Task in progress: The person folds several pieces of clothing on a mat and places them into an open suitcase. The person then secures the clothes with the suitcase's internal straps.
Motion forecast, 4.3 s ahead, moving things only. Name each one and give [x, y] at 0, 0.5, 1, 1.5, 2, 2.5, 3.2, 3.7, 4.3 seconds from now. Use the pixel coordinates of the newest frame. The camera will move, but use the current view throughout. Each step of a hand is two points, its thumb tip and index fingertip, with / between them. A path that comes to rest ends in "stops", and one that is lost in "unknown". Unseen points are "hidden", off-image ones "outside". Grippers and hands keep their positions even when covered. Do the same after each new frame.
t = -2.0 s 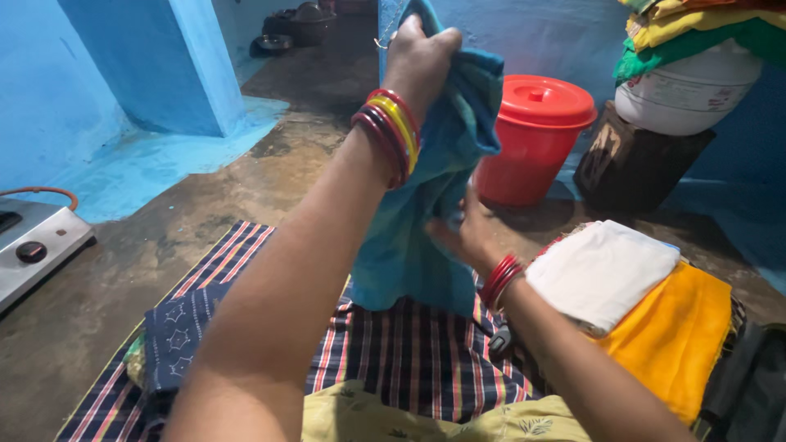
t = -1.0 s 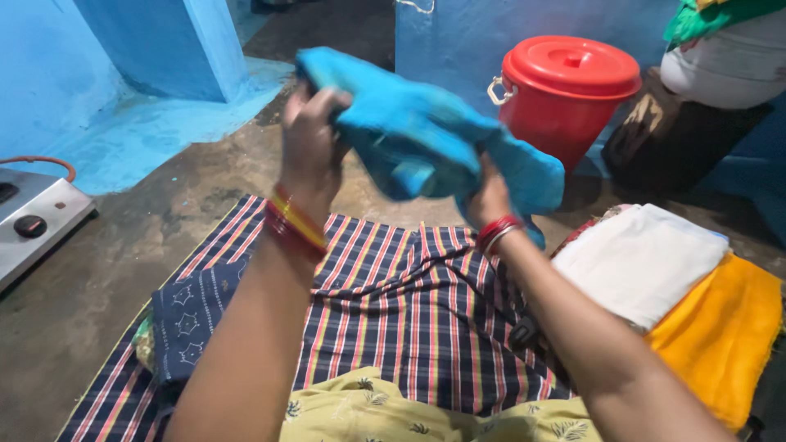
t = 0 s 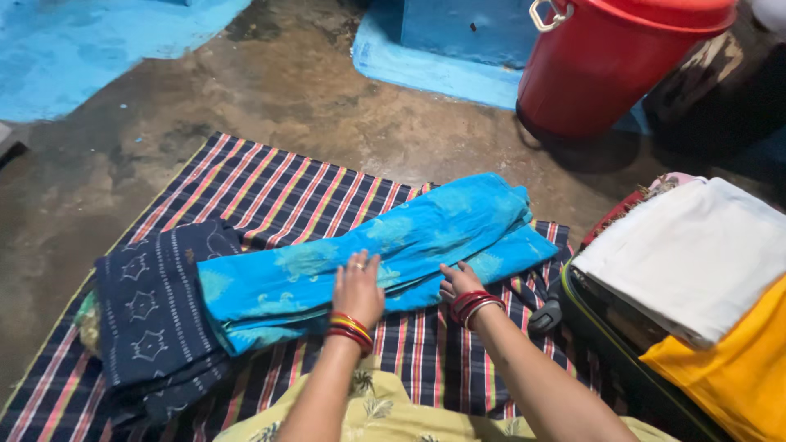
turquoise patterned cloth: [381, 260] [384, 261] [378, 262] [379, 266] [387, 262] [387, 262] [387, 262] [388, 265] [459, 223]
left hand: [380, 287]/[376, 253] [377, 279]/[382, 267] [374, 277]/[387, 268] [403, 277]/[396, 266] [403, 291]/[392, 261] [403, 290]/[392, 260] [398, 298]/[390, 262] [251, 298]/[192, 286] [430, 204]/[410, 177]
right hand: [444, 266]/[459, 263] [451, 246]/[441, 252] [493, 216]/[501, 204] [504, 262]/[533, 249] [404, 269]/[415, 235] [477, 232]/[499, 210] [385, 275]/[389, 244] [384, 277]/[389, 244] [389, 284]/[393, 265]

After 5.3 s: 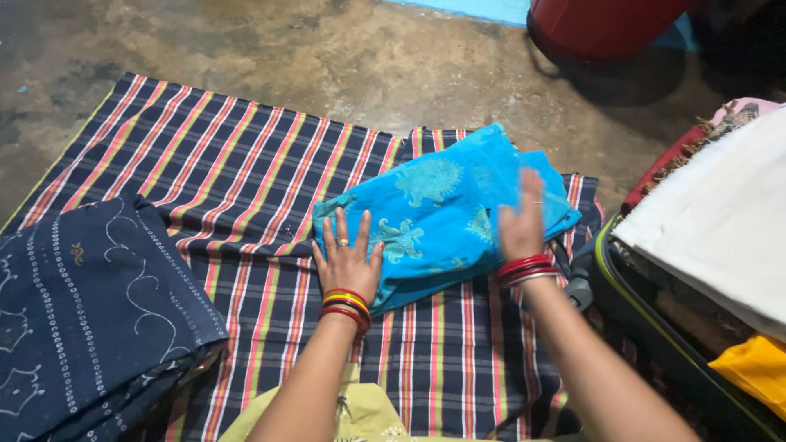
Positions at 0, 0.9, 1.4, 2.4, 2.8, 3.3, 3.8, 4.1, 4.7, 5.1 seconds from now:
turquoise patterned cloth: [442, 215] [474, 176] [524, 188] [317, 139] [84, 304] [112, 291] [126, 301] [133, 298] [132, 290] [144, 258]
navy cloth with white pattern: [92, 319] [92, 319] [92, 319] [92, 319] [92, 319] [92, 319] [92, 319] [167, 415] [162, 410] [174, 387]
left hand: [382, 244]/[364, 206] [371, 169]/[379, 170] [469, 202]/[466, 213] [282, 201]/[290, 196] [113, 354]/[102, 349] outside [96, 353]/[44, 380] [68, 356]/[80, 362] [41, 359]/[99, 335] [59, 317]/[106, 301]
right hand: [505, 206]/[526, 171] [490, 212]/[480, 194] [551, 225]/[528, 222] [368, 169]/[348, 167] [141, 270]/[178, 213] [147, 299]/[150, 257] [152, 305]/[188, 251] [173, 290]/[215, 268] [184, 274]/[207, 276] [202, 243]/[214, 252]

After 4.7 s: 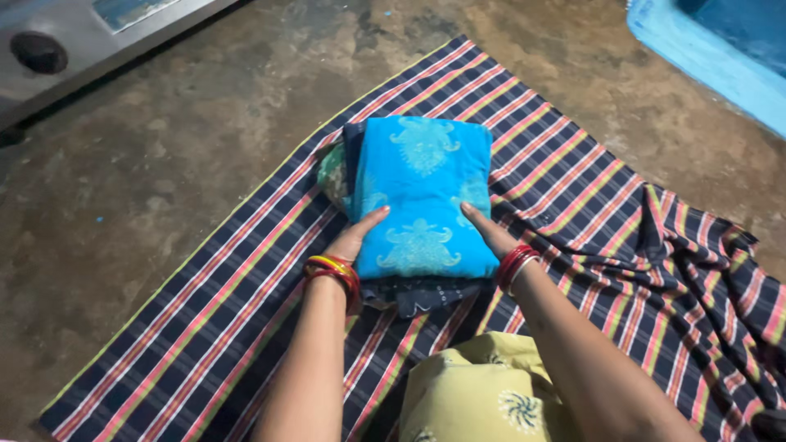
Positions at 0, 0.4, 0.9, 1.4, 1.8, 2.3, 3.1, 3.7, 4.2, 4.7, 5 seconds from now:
turquoise patterned cloth: [424, 196] [463, 180] [740, 205] [707, 310] [735, 306] stops
navy cloth with white pattern: [415, 292] [443, 282] [660, 317] [629, 381] [643, 365] stops
green and beige patterned cloth: [333, 174] [363, 151] [608, 139] [628, 228] [645, 231] stops
left hand: [382, 210]/[391, 215] [422, 190]/[426, 195] [680, 206]/[660, 226] [672, 304]/[623, 276] [748, 307]/[737, 238] outside outside unknown
right hand: [467, 206]/[455, 216] [512, 193]/[487, 203] outside/[747, 245] [757, 350]/[736, 349] outside outside outside outside outside outside outside

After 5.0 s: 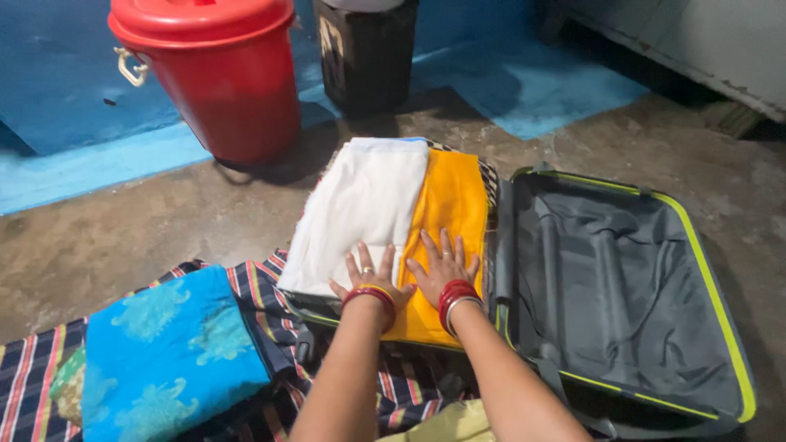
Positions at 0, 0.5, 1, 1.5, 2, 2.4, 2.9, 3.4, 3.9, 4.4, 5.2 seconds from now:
turquoise patterned cloth: [172, 350] [172, 350] [172, 350] [164, 345] [160, 346] [166, 339] [167, 299] [429, 195] [578, 232] [554, 279] [558, 283]
left hand: [416, 288]/[391, 246] [366, 295]/[352, 260] [169, 382]/[138, 357] [167, 433]/[158, 366] [160, 410]/[160, 392] [161, 421]/[165, 385] [59, 354]/[128, 322] [361, 200]/[402, 184] [524, 228]/[542, 239] [521, 293]/[519, 308] [525, 306]/[506, 311]
right hand: [410, 265]/[425, 232] [412, 258]/[422, 224] outside/[141, 371] [191, 420]/[159, 357] [182, 405]/[165, 370] [198, 407]/[157, 369] [185, 291]/[155, 260] [463, 217]/[456, 171] [630, 263]/[624, 221] [570, 331]/[554, 294] [572, 335]/[561, 296]

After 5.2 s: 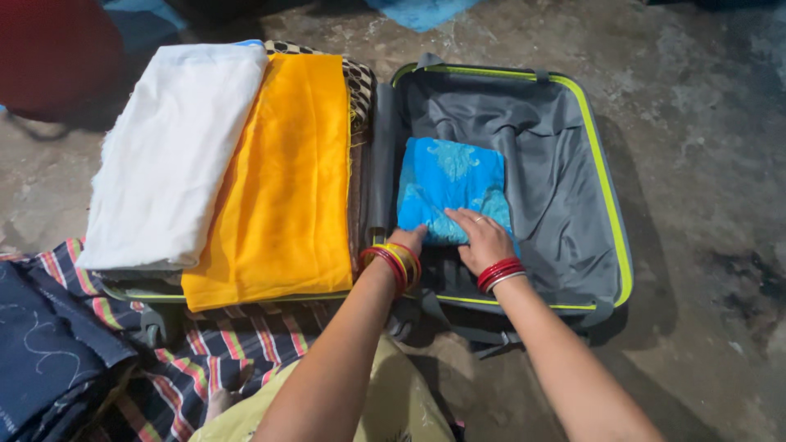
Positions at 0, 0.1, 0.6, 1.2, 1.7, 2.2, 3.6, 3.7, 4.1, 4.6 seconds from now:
turquoise patterned cloth: [454, 194] [451, 193] [454, 192] [456, 194] [455, 202] [455, 223] stops
navy cloth with white pattern: [52, 356] [52, 356] [52, 356] [52, 356] [52, 356] [52, 356] [52, 356] [12, 388] [40, 378] [22, 375]
left hand: [425, 224]/[412, 232] [419, 217]/[405, 226] [426, 242]/[403, 230] [434, 261]/[418, 233] [423, 256]/[426, 237] [339, 245]/[342, 213] outside/[31, 413] [65, 419]/[17, 407] [18, 425]/outside [12, 414]/outside
right hand: [464, 246]/[448, 209] [468, 242]/[450, 205] [467, 252]/[440, 223] [459, 260]/[439, 225] [458, 257]/[438, 230] [346, 211]/[335, 180] [74, 396]/[54, 354] [76, 401]/[59, 357] [78, 398]/[73, 350] [86, 400]/[82, 354]

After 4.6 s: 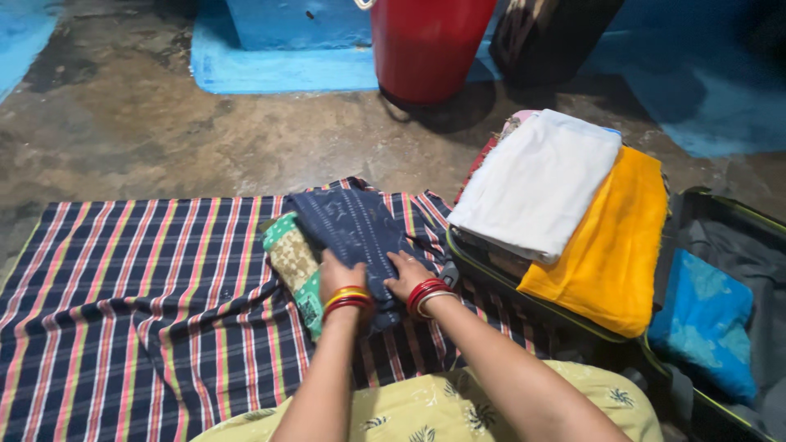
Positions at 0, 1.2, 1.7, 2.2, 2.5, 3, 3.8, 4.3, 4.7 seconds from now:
navy cloth with white pattern: [354, 243] [417, 221] [530, 165] [579, 211] [574, 209] [591, 215] [605, 200] stops
left hand: [361, 264]/[331, 254] [409, 199]/[399, 172] [504, 160]/[504, 126] [541, 219]/[533, 196] [535, 218]/[527, 195] [555, 218]/[549, 191] [584, 217]/[595, 185] [573, 225]/[580, 195] [561, 281]/[576, 221]
right hand: [387, 282]/[391, 251] [462, 198]/[441, 201] [581, 152]/[565, 132] [613, 228]/[616, 214] [610, 229]/[613, 214] [622, 237]/[633, 222] [587, 223]/[611, 194] [573, 230]/[591, 198] [567, 304]/[573, 234]

